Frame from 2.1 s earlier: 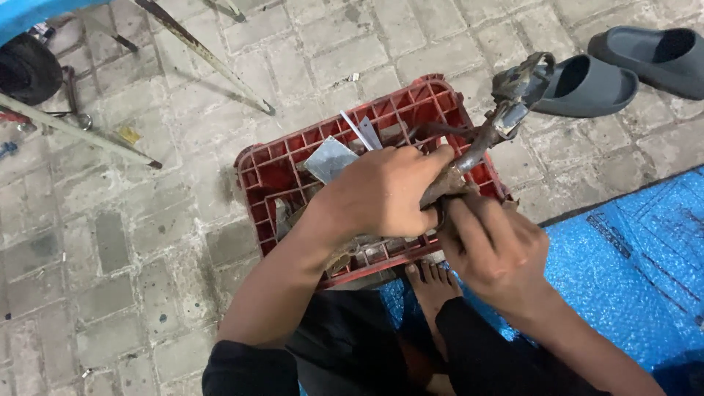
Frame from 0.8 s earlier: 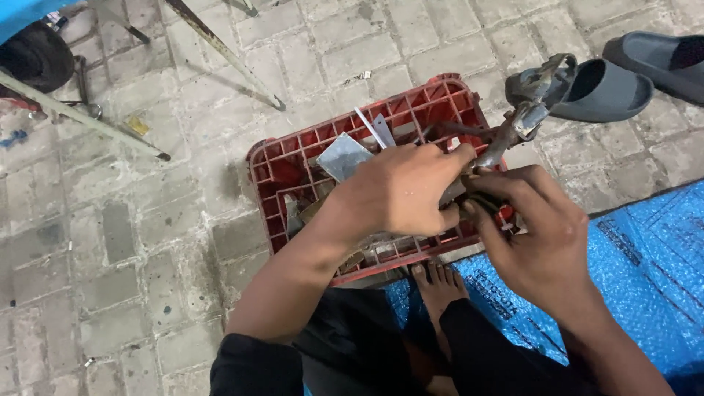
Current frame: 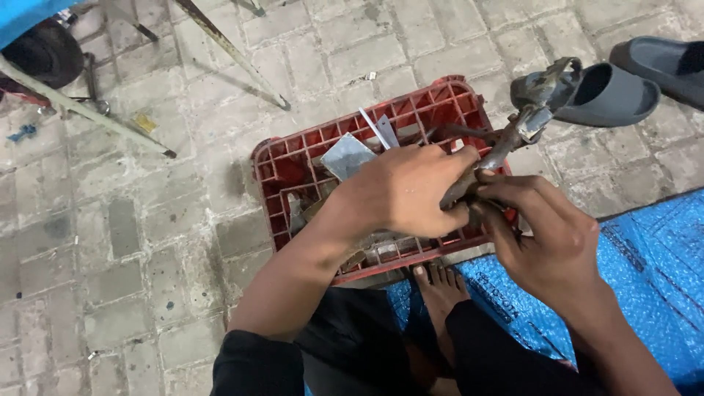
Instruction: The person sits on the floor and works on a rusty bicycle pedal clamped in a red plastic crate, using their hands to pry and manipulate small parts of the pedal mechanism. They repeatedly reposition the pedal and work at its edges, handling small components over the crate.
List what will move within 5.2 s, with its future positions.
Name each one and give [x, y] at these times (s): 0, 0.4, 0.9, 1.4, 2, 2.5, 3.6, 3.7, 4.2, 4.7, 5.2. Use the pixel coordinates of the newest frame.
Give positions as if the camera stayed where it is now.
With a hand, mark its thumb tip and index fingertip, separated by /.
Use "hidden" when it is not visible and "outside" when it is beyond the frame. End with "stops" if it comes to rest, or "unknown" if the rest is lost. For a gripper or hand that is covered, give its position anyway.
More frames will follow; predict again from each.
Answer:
small dark metal part: [484, 201] hidden hidden hidden hidden [501, 193] [483, 201] [481, 199] [484, 200] [489, 211] [484, 206]
left hand: [458, 210]/[456, 177] [470, 205]/[459, 176] [471, 196]/[459, 176] [473, 197]/[459, 182] [465, 196]/[462, 171] [469, 197]/[468, 168] [455, 222]/[467, 150] stops
right hand: [483, 207]/[486, 188] [489, 206]/[491, 193] [495, 214]/[500, 188] [493, 210]/[499, 193] [493, 212]/[496, 194] [490, 201]/[510, 187] [474, 198]/[492, 183] [492, 189]/[497, 186] [480, 192]/[495, 184] [466, 199]/[491, 186] [467, 206]/[491, 184]

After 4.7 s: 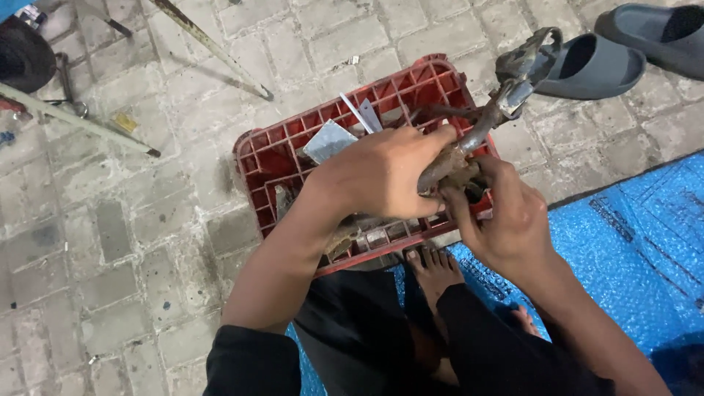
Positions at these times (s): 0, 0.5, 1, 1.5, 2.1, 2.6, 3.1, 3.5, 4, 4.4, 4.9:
small dark metal part: [472, 189] [468, 184] [483, 178] [486, 190] [484, 190] [484, 190] [484, 203] [486, 202] [489, 211] [487, 213] [489, 188]
left hand: [436, 203]/[449, 126] [435, 203]/[446, 124] [426, 202]/[440, 145] [432, 201]/[437, 147] [426, 190]/[429, 163] [426, 187]/[429, 169] [426, 190]/[431, 172] [431, 195]/[447, 142] [432, 194]/[445, 151] [435, 196]/[446, 148] [433, 194]/[446, 146]
right hand: [449, 178]/[474, 163] [451, 186]/[473, 162] [487, 181]/[501, 166] [485, 197]/[496, 187] [484, 199]/[498, 196] [487, 199]/[502, 202] [487, 197]/[498, 199] [485, 193]/[498, 196] [487, 199]/[498, 203] [487, 205]/[495, 206] [485, 198]/[494, 197]

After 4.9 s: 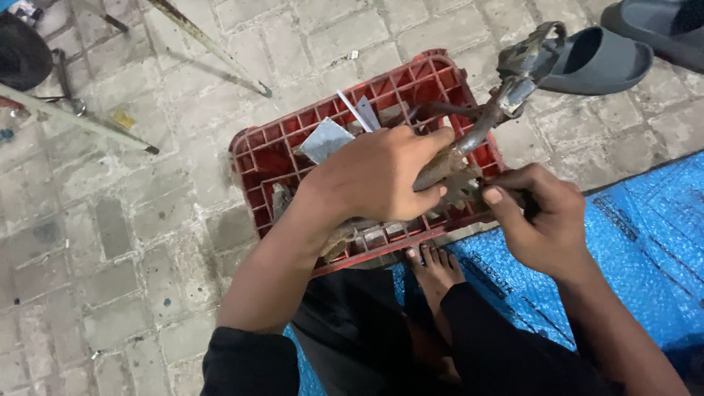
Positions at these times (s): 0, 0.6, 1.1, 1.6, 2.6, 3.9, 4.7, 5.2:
small dark metal part: [492, 187] [476, 196] [484, 191] [476, 194] [485, 196] [487, 194] [484, 192] [482, 188]
right hand: [488, 197]/[497, 196] [476, 207]/[486, 187] [489, 191]/[498, 185] [486, 199]/[489, 189] [489, 197]/[496, 194] [488, 197]/[498, 191] [489, 194]/[497, 189] [484, 192]/[497, 185]

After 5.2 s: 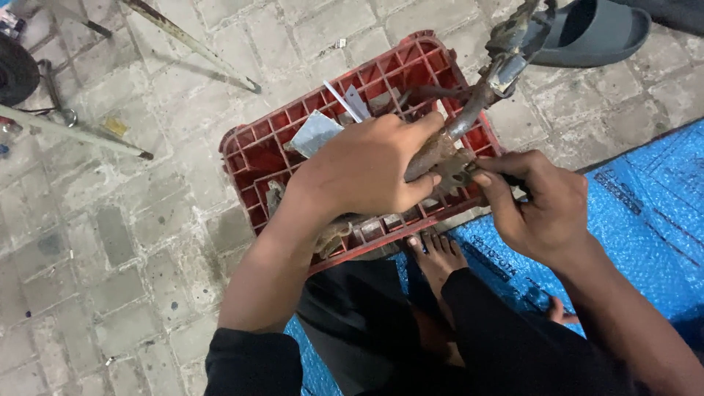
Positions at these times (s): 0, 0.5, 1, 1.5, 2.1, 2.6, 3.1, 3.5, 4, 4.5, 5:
small dark metal part: [479, 171] [495, 170] [492, 163] [489, 171] [500, 157] [455, 187] [458, 185] [462, 172] [461, 172] [453, 180] [463, 175]
left hand: [429, 183]/[438, 115] [428, 180]/[437, 118] [428, 182]/[437, 115] [429, 181]/[434, 116] [420, 186]/[432, 129] [417, 188]/[432, 124] [422, 188]/[432, 120] [423, 190]/[432, 123] [420, 194]/[433, 128] [417, 195]/[428, 132] [426, 192]/[431, 125]
right hand: [481, 175]/[494, 167] [504, 167]/[512, 160] [502, 163]/[501, 160] [498, 159]/[482, 166] [506, 157]/[510, 153] [463, 187]/[473, 170] [457, 189]/[475, 184] [446, 180]/[472, 145] [445, 180]/[471, 151] [447, 170]/[465, 160] [438, 180]/[463, 156]

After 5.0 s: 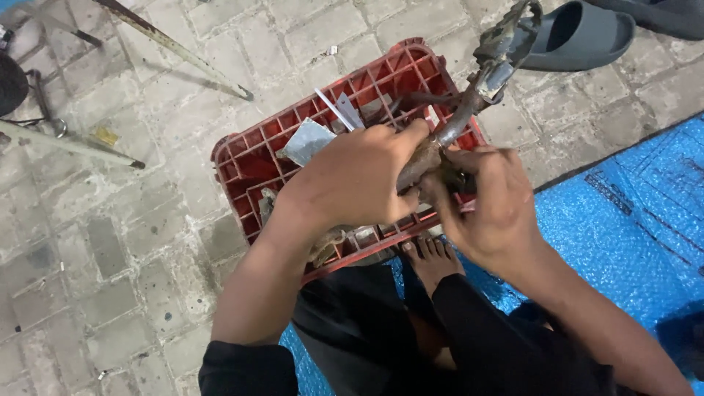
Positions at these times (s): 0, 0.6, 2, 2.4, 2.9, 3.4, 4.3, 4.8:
left hand: [417, 196]/[420, 131] [408, 197]/[418, 130] [411, 198]/[423, 126] [412, 195]/[424, 128] [416, 193]/[423, 134] [411, 189]/[427, 111] stops
right hand: [428, 185]/[452, 161] [429, 179]/[452, 153] [442, 173]/[467, 160] [445, 170]/[467, 159] [444, 177]/[465, 155] [438, 174]/[457, 154] [436, 173]/[455, 149] [435, 184]/[451, 152]

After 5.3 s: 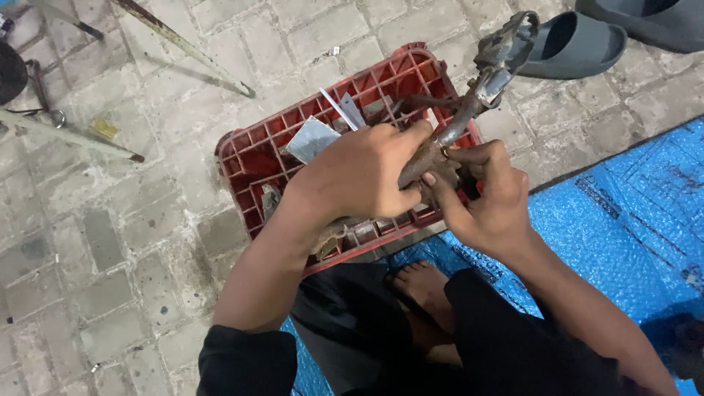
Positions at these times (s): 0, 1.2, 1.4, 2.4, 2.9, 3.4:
right hand: [434, 174]/[453, 153] [435, 181]/[452, 154] [442, 194]/[455, 155] [434, 183]/[462, 155] [445, 198]/[464, 158] [436, 183]/[465, 155]

